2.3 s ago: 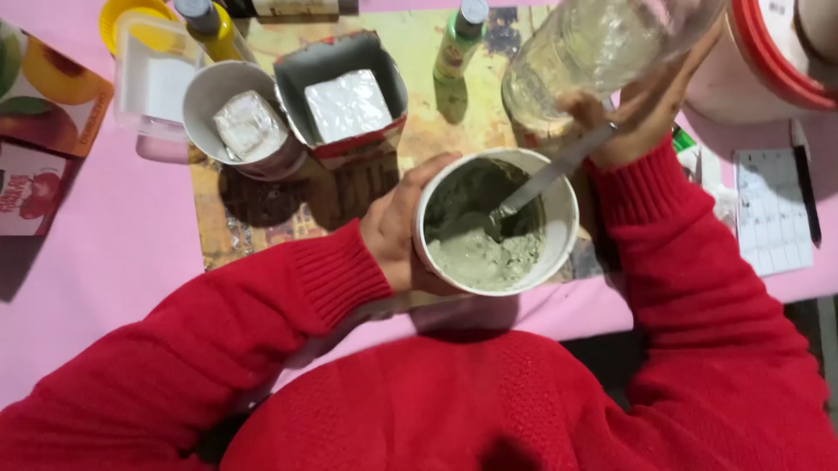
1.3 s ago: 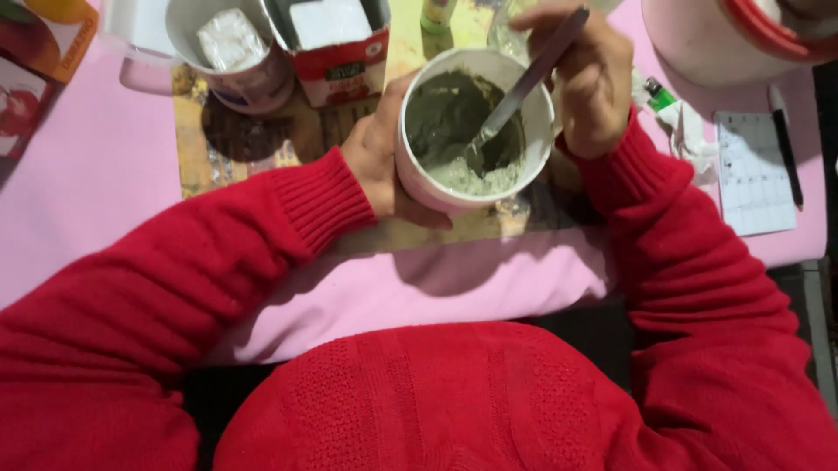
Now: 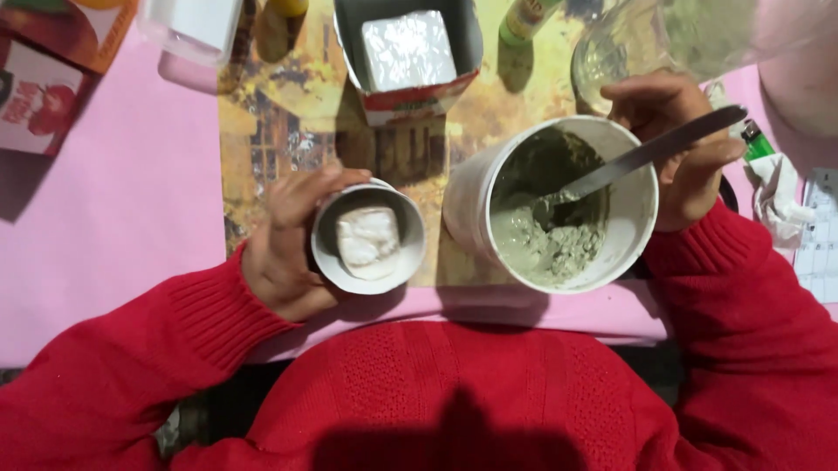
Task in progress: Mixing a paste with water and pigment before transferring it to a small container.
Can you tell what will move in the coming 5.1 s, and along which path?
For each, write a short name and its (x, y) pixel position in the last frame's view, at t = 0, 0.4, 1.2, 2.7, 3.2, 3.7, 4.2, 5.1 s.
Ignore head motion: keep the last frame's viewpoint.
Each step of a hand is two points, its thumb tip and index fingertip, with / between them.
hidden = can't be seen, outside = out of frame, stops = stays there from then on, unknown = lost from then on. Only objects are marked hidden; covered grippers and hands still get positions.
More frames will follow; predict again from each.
large white cup of gray paste: (560, 205) (560, 205) (560, 205) (552, 230) stops
metal spoon: (628, 161) (628, 161) (591, 233) (582, 274) (586, 219) (601, 251) (595, 248) (589, 229)
small paper cup with white block inside: (368, 238) (398, 247) (361, 204) stops
left hand: (377, 272)/(330, 173) (390, 288)/(376, 171) (544, 360)/(517, 161) (536, 306)/(526, 140) (529, 305)/(529, 137) (503, 300)/(530, 139) (520, 303)/(529, 143) (511, 300)/(533, 144)
right hand: (741, 156)/(622, 104) (758, 186)/(630, 102) (608, 284)/(606, 229) (601, 306)/(607, 265) (594, 255)/(606, 221) (604, 269)/(622, 243) (629, 219)/(615, 221) (614, 276)/(614, 234)

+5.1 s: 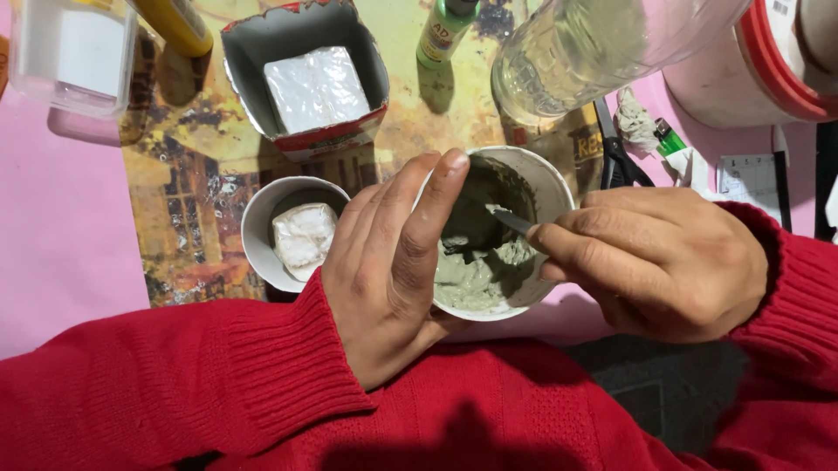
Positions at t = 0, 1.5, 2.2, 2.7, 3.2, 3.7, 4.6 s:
metal spoon: (521, 225) (514, 275) (548, 335) (576, 157) (553, 230) (510, 277) (537, 235)
right hand: (549, 265)/(543, 227) (544, 330)/(530, 277) (612, 352)/(573, 299) (626, 108)/(601, 126) (601, 206)/(572, 204) (549, 313)/(529, 284) (559, 234)/(568, 228)

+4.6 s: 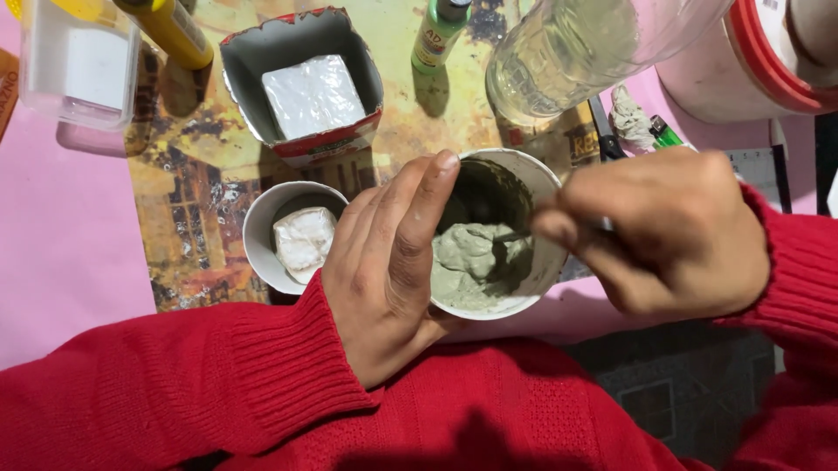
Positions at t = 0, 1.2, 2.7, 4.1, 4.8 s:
metal spoon: (528, 233) (479, 226) (518, 212) (525, 250) (529, 241)
left hand: (466, 301)/(440, 159) (460, 297)/(444, 157) (458, 311)/(453, 162) (463, 311)/(450, 162) (458, 318)/(449, 164)
right hand: (549, 231)/(558, 225) (509, 243)/(499, 217) (576, 161)/(549, 183) (541, 255)/(544, 238) (598, 247)/(568, 219)

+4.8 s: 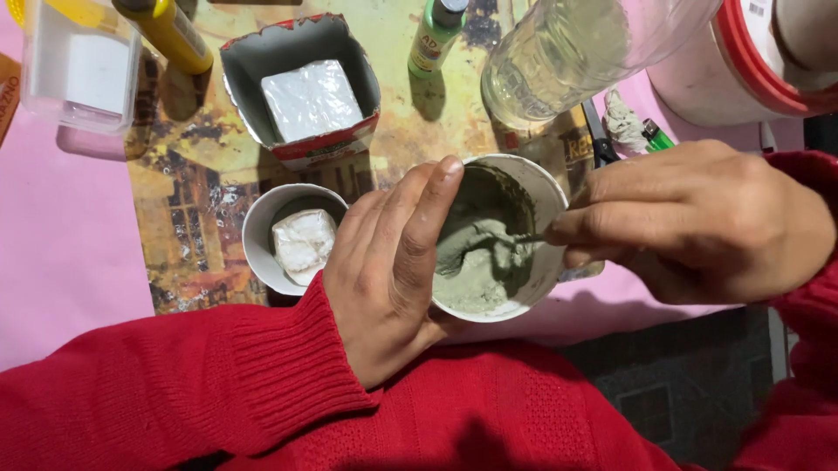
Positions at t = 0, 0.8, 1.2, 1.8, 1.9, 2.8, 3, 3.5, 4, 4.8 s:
metal spoon: (526, 239) (526, 230) (514, 279) (548, 261) (559, 227) (549, 265) (548, 244) (562, 217) (562, 180) (562, 180)
small paper cup with white block inside: (296, 239) (296, 239) (296, 239) (296, 239) (296, 239) (296, 239) (296, 239) (296, 239) (296, 239) (335, 236)
clear plastic water bottle: (584, 52) (584, 52) (584, 52) (584, 52) (584, 52) (584, 52) (584, 52) (584, 52) (594, 37) outside
left hand: (457, 316)/(447, 162) (457, 312)/(446, 164) (465, 307)/(447, 162) (462, 315)/(445, 159) (456, 308)/(444, 161) (452, 319)/(446, 164) (457, 311)/(445, 162) (503, 345)/(453, 177) (325, 343)/(171, 150) (367, 290)/(293, 171)
right hand: (595, 245)/(565, 217) (559, 203)/(538, 211) (560, 290)/(547, 282) (618, 273)/(580, 246) (617, 234)/(591, 203) (593, 275)/(587, 248) (611, 234)/(586, 222) (659, 174)/(642, 142) (551, 135)/(679, 42) (593, 74)/(743, 9)

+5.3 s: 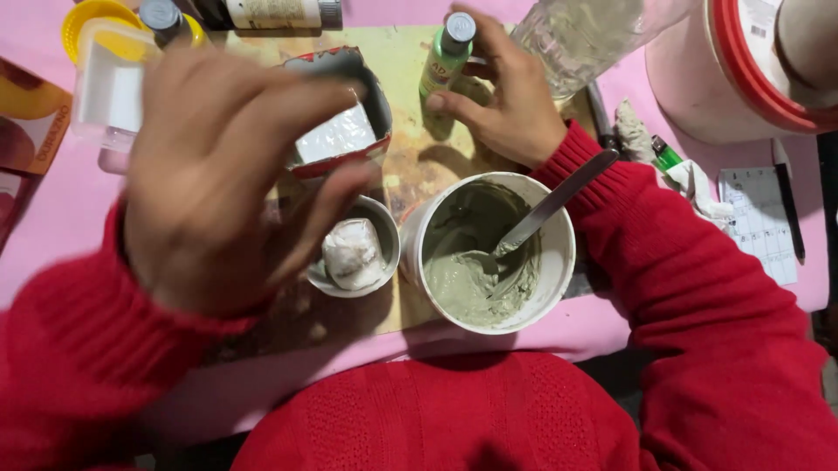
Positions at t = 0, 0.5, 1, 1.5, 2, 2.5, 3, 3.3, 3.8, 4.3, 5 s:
green paint bottle with gray cap: (446, 63) (553, 36) (550, 38) outside (691, 119) (706, 298) (564, 258) (699, 309) (558, 271) (533, 250) (633, 206)
left hand: (376, 181)/(307, 86) (546, 16)/outside outside outside (324, 172)/(301, 147) (306, 188)/(291, 156) (320, 189)/(295, 168) (323, 185)/(293, 168) (321, 183)/(296, 165) (319, 176)/(297, 162) (381, 193)/(367, 164)
right hand: (431, 97)/(450, 13) (512, 77)/(533, 5) (485, 80)/(508, 42) (602, 74)/outside unknown

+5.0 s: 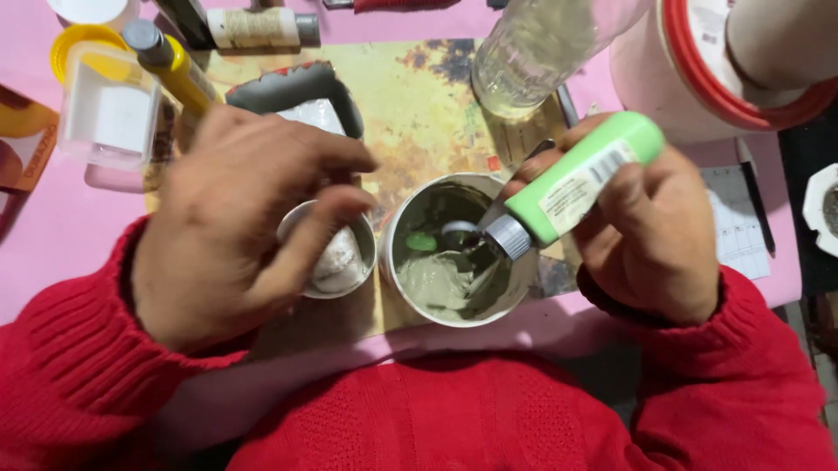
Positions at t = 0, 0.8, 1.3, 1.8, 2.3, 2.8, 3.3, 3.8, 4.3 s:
green paint bottle with gray cap: (576, 183) (836, 273) (504, 233) (544, 204) (501, 208) (529, 233) (516, 211) (566, 208) (495, 219)
left hand: (364, 192)/(352, 167) (390, 189)/(386, 140) (363, 167)/(352, 119) (362, 158)/(336, 109) stops
right hand: (635, 182)/(584, 145) (663, 243)/(677, 164) (493, 276)/(526, 228) (529, 240)/(564, 152) (475, 229)/(508, 172) (529, 264)/(584, 184) (486, 228)/(529, 175) (526, 246)/(588, 164) (471, 233)/(502, 188)

